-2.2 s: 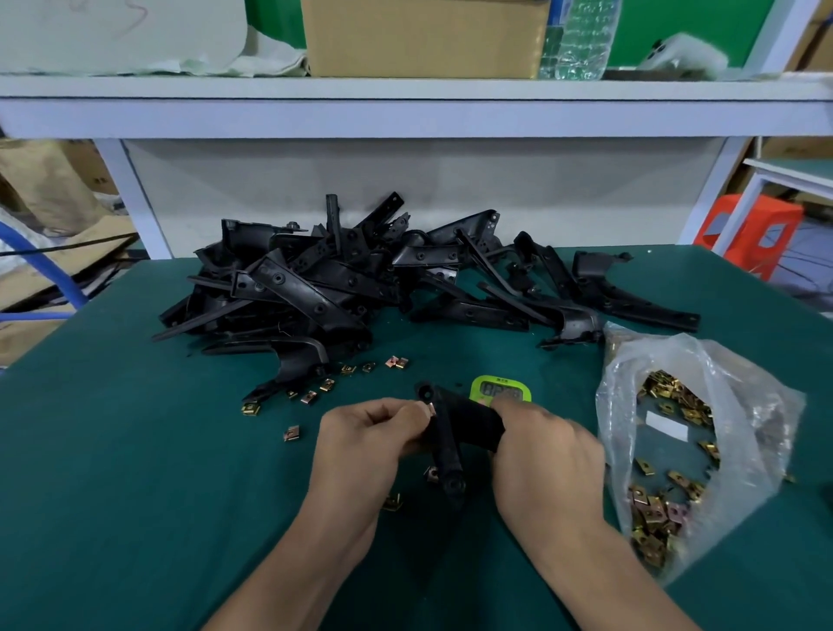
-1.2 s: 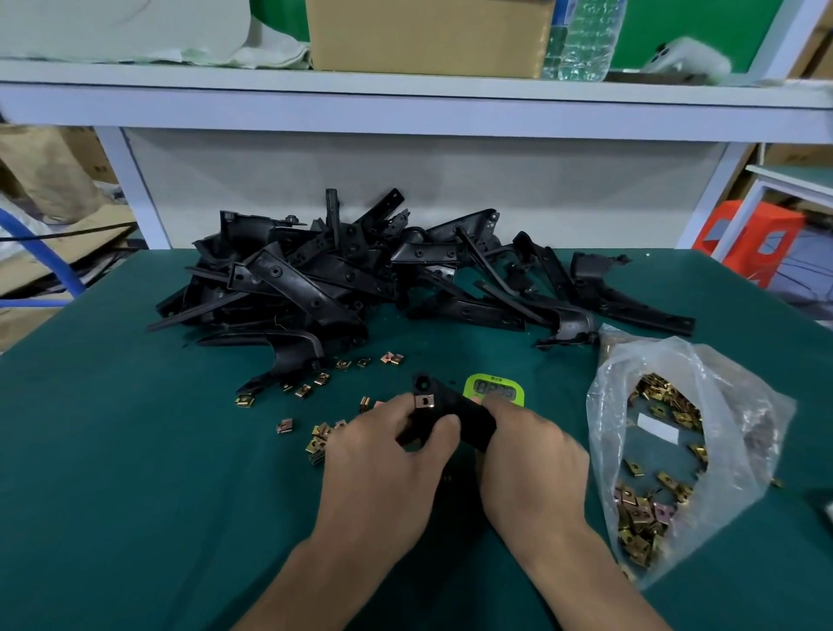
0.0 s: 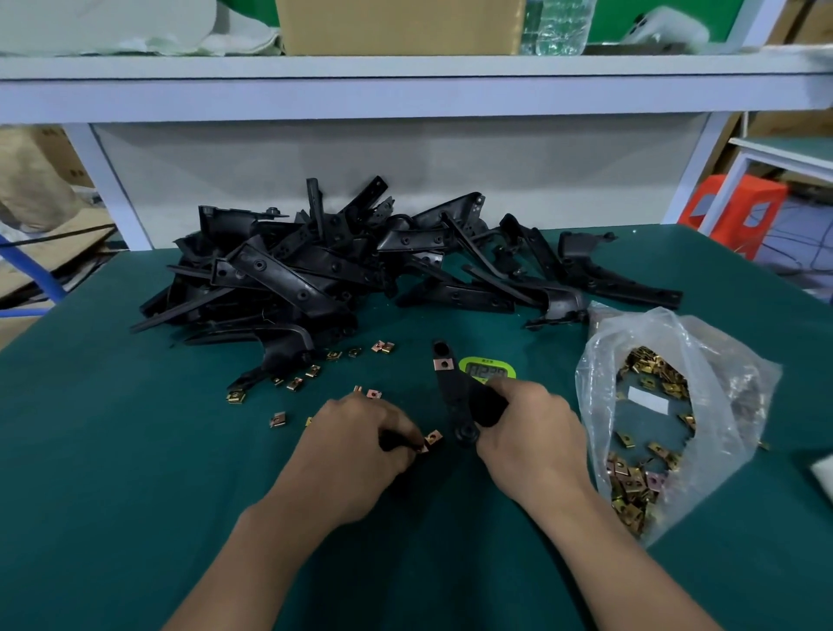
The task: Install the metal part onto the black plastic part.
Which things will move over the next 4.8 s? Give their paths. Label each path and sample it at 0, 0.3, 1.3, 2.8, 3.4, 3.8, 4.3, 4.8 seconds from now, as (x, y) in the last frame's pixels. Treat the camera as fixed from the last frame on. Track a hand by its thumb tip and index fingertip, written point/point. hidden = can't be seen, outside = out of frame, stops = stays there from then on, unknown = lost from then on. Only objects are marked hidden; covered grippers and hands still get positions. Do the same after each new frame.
black plastic bracket: (469, 397) (463, 400) (477, 364) (460, 404) (466, 399) (467, 396) stops
brass clip nut: (442, 364) (438, 366) (470, 328) (434, 373) (442, 366) stops
brass clip nut: hidden hidden (444, 431) hidden (412, 392) (415, 399) (442, 414) (442, 413)
left hand: (410, 451)/(426, 441) (423, 433)/(428, 434) (439, 428)/(449, 416) (389, 409)/(411, 370) (414, 411)/(413, 378) (418, 419)/(405, 349) (434, 410)/(449, 411) (435, 410)/(441, 395)
right hand: (481, 420)/(474, 386) (486, 423)/(474, 391) (448, 439)/(452, 428) (468, 421)/(469, 403) (480, 421)/(476, 391) (481, 415)/(476, 392) (486, 418)/(471, 372) (490, 413)/(477, 377)

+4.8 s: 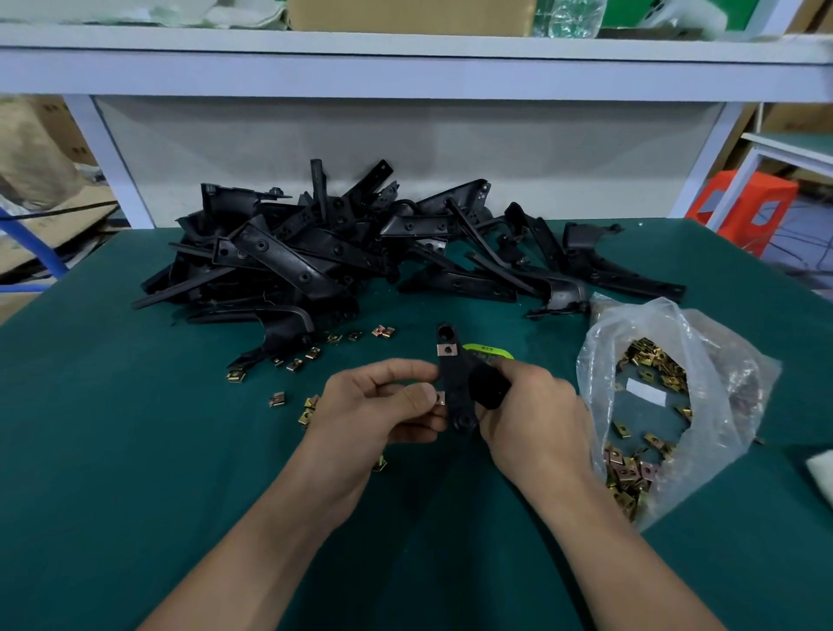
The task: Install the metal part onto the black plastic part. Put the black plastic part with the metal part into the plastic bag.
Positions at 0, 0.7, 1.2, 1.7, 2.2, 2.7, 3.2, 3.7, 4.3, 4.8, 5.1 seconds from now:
black plastic bracket: (471, 380) (455, 376) (436, 376) (439, 363) (430, 367) (490, 388) outside outside hidden hidden hidden
brass clip nut: (446, 349) (430, 350) (410, 342) (408, 341) (397, 342) (434, 319) outside hidden hidden hidden hidden
brass clip nut: (440, 397) (428, 395) (405, 382) (404, 384) (391, 386) (628, 396) outside hidden hidden hidden hidden
left hand: (432, 394)/(440, 379) (421, 384)/(417, 357) (397, 371)/(389, 331) (429, 376)/(432, 387) (422, 383)/(423, 369) (440, 342)/(462, 347) outside outside outside (367, 315)/(387, 308) (384, 366)/(388, 340)
right hand: (487, 399)/(476, 363) (498, 403)/(479, 375) (430, 402)/(440, 354) (444, 382)/(455, 341) (431, 393)/(432, 347) (514, 446)/(490, 362) outside outside outside (543, 272)/(522, 270) (492, 296)/(493, 254)

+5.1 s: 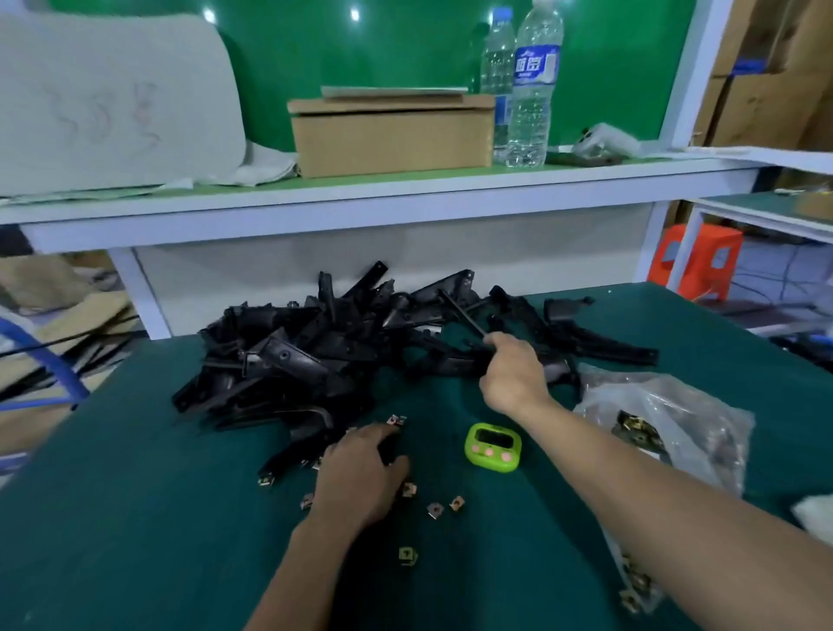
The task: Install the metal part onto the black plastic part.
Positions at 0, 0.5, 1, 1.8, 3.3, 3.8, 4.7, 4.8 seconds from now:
black plastic bracket: (514, 354) (497, 364) (531, 326) (477, 455) (433, 472) (437, 470) (435, 482) (434, 484)
black plastic bracket: (445, 364) (456, 364) (462, 413) stops
black plastic bracket: (557, 370) (560, 382) (558, 392) (555, 417) stops
brass clip nut: hidden hidden hidden hidden (373, 451) (385, 457) (407, 470) (407, 471)
left hand: (402, 455)/(402, 429) (394, 452)/(396, 457) (371, 444)/(379, 440) (388, 452)/(407, 477) (380, 451)/(387, 436) (386, 448)/(400, 438) (404, 476)/(409, 462) (404, 477)/(408, 458)
right hand: (490, 378)/(486, 340) (488, 386)/(494, 359) (534, 330)/(524, 326) (500, 416)/(470, 403) (417, 485)/(419, 434) (440, 488)/(432, 427) (442, 499)/(422, 436) (445, 499)/(423, 433)

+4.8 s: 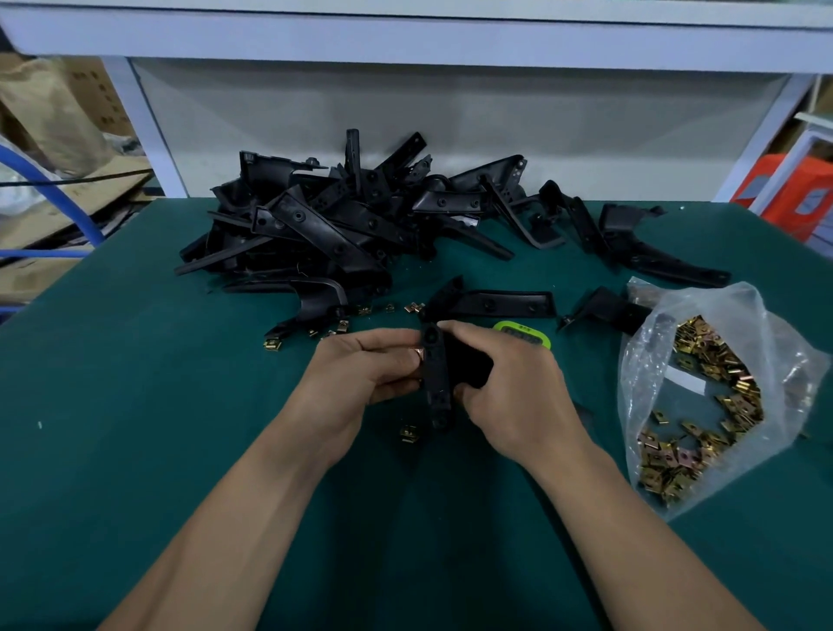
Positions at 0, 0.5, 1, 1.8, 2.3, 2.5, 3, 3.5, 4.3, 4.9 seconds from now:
black plastic bracket: (450, 367) (451, 374) (456, 359) (487, 347) (470, 364) (467, 365) (470, 362) (489, 338) (475, 353) (473, 342)
brass clip nut: (420, 353) (425, 358) (442, 341) (477, 325) (455, 342) (453, 345) (455, 342) (477, 314) (459, 329) (457, 325)
brass clip nut: hidden hidden hidden hidden hidden hidden (421, 347) (449, 362) stops
left hand: (417, 359)/(424, 340) (422, 366)/(426, 344) (414, 351)/(429, 332) (427, 361)/(426, 378) (415, 354)/(421, 365) (417, 360)/(422, 362) (423, 353)/(431, 337) (437, 347)/(449, 372) (440, 351)/(456, 380) (459, 351)/(472, 377)
right hand: (458, 389)/(444, 317) (462, 392)/(444, 321) (463, 378)/(462, 308) (490, 365)/(494, 306) (470, 379)/(471, 326) (470, 380)/(471, 331) (470, 379)/(470, 326) (486, 355)/(491, 295) (474, 367)/(472, 303) (478, 365)/(474, 299)

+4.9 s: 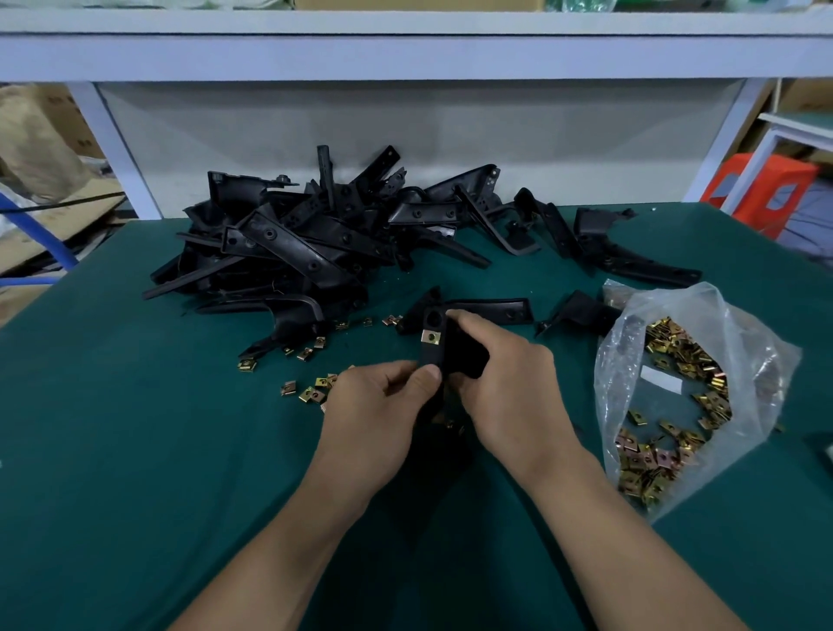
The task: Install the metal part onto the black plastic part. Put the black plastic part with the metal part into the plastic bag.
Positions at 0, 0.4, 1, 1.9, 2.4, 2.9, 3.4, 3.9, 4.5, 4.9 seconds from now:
black plastic bracket: (448, 354) (442, 354) (511, 357) outside hidden hidden hidden hidden hidden hidden
black plastic bracket: (471, 310) (471, 310) hidden hidden hidden hidden (442, 309) (440, 310) (488, 369) (491, 381)
brass clip nut: (431, 337) (430, 336) (441, 296) hidden hidden hidden hidden hidden hidden hidden
left hand: (434, 364)/(447, 390) (446, 378)/(416, 420) (448, 311)/(459, 307) outside outside (691, 226)/(757, 222) (364, 381)/(363, 365) (350, 341)/(352, 350) (410, 393)/(408, 352) (431, 420)/(430, 401)
right hand: (455, 376)/(447, 310) (456, 378)/(453, 309) (536, 414)/(521, 332) outside outside (678, 301)/(656, 289) (447, 306)/(449, 300) (450, 325)/(426, 296) (463, 384)/(461, 350) (463, 391)/(461, 358)

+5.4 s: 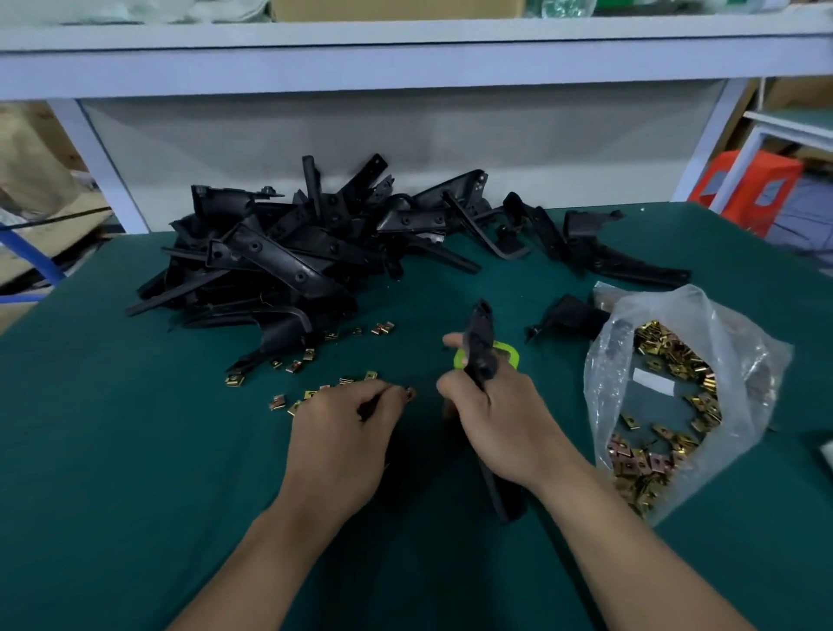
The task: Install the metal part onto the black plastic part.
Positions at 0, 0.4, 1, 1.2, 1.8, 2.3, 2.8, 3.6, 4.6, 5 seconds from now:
black plastic bracket: (482, 377) (466, 388) (446, 389) (447, 386) (441, 398) (441, 396) (430, 401) (430, 399) (427, 400) (440, 389)
brass clip nut: hidden hidden hidden hidden hidden hidden (369, 389) (388, 389) (401, 379) (418, 363)
left hand: (398, 388)/(390, 426) (381, 414)/(407, 406) (392, 471)/(396, 450) (401, 450)/(397, 433) (361, 413)/(378, 398) (372, 429)/(389, 414) (368, 381)/(373, 368) (377, 371)/(398, 398) (378, 371)/(411, 401) (309, 363)/(311, 330)
right hand: (445, 371)/(437, 368) (435, 407)/(428, 364) (445, 413)/(446, 362) (441, 416)/(443, 364) (440, 413)/(450, 388) (441, 412)/(452, 396) (437, 419)/(432, 392) (441, 416)/(420, 376) (430, 429)/(406, 383) (441, 408)/(433, 372)

